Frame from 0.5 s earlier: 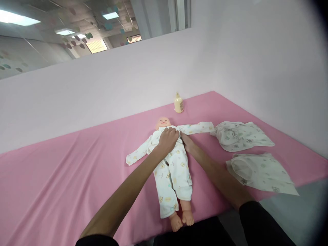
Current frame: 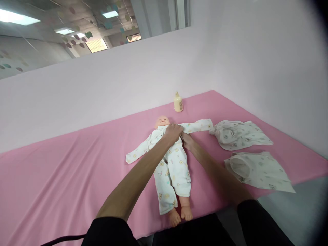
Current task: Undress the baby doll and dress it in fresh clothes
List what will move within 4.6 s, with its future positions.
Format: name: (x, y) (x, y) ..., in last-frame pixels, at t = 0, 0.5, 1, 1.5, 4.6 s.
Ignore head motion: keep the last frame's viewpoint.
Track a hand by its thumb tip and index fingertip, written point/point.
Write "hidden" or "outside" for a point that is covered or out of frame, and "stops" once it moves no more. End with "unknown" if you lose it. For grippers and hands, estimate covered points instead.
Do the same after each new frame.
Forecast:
white patterned baby shirt: (167, 137) (169, 136) (166, 137) (167, 137) (168, 145)
left hand: (176, 134)/(180, 132) (170, 131)/(170, 125) (153, 133)/(152, 137) (155, 139)/(152, 141) (162, 140)/(164, 137)

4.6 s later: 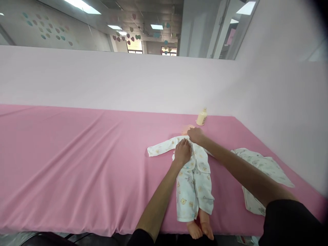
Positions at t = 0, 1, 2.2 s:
left hand: (189, 144)/(189, 142) (188, 137)/(188, 138) (193, 144)/(190, 148)
right hand: (189, 138)/(189, 138) (196, 136)/(200, 137) (198, 142)/(200, 144)

